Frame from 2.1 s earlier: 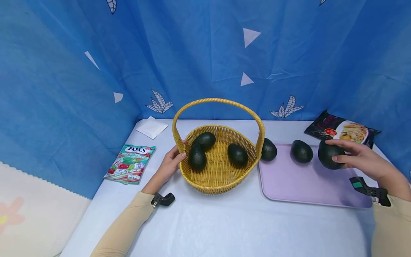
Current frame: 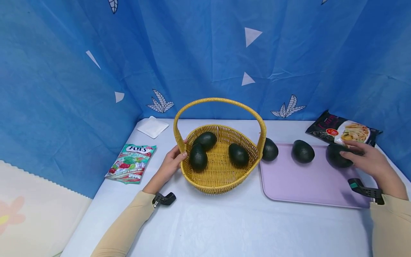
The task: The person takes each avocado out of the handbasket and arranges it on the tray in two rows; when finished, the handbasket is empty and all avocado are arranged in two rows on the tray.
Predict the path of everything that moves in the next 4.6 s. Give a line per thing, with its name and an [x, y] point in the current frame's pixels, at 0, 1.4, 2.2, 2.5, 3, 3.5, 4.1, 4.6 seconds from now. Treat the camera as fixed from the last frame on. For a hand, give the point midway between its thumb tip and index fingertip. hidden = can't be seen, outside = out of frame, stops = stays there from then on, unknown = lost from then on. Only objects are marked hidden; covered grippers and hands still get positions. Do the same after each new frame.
dark green avocado: [239, 155] [239, 155] [239, 155] [238, 154] [237, 154] [234, 160] stops

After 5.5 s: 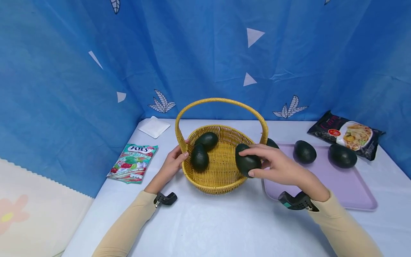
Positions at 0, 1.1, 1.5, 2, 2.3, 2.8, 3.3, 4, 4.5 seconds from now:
dark green avocado: [248, 161] [278, 178] [276, 183] stops
right hand: [245, 165] [274, 178] [271, 180] [271, 179] [274, 175] [277, 169] [269, 163] [241, 158] [211, 155]

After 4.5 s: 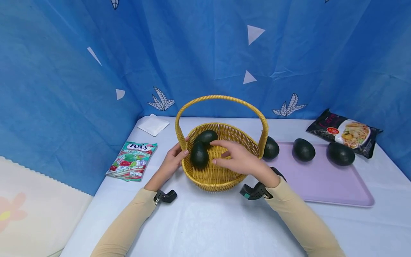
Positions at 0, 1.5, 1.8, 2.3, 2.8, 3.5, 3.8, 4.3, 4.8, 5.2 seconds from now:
dark green avocado: [200, 155] [200, 168] [199, 169] [204, 166] [225, 162] [277, 164] [295, 168] [311, 175] [315, 182] [319, 186]
right hand: [211, 153] [195, 171] [195, 174] [198, 168] [220, 165] [276, 166] [295, 168] [307, 171] [311, 177] [316, 180]

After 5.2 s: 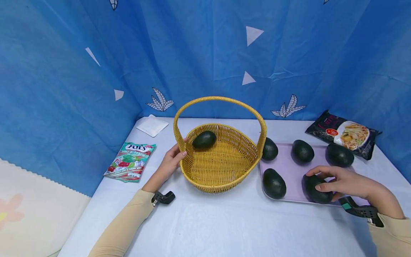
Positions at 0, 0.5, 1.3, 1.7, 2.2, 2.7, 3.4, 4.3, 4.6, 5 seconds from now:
right hand: [314, 182] [315, 181] [315, 173] [304, 167] [285, 164] [250, 168] [214, 153] [196, 146] [200, 146] [202, 146]

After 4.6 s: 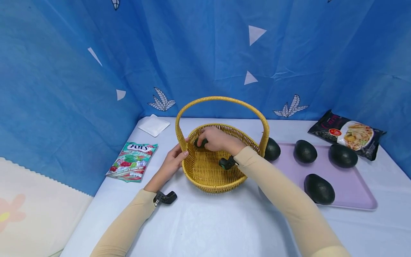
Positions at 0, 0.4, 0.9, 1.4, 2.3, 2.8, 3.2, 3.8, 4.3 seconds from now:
dark green avocado: [205, 141] [209, 143] [215, 144] [215, 144] [219, 152] [231, 152] [242, 154] [276, 168] [316, 166]
right hand: [201, 146] [204, 146] [206, 143] [206, 143] [211, 154] [222, 155] [234, 157] [272, 171] [313, 165]

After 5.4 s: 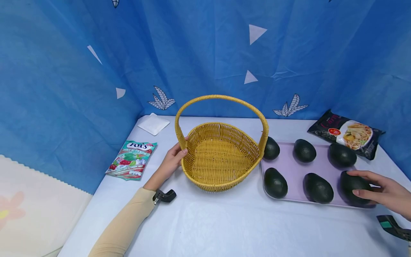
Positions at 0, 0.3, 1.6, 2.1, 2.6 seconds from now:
dark green avocado: [355, 188] [357, 189] hidden hidden [363, 193]

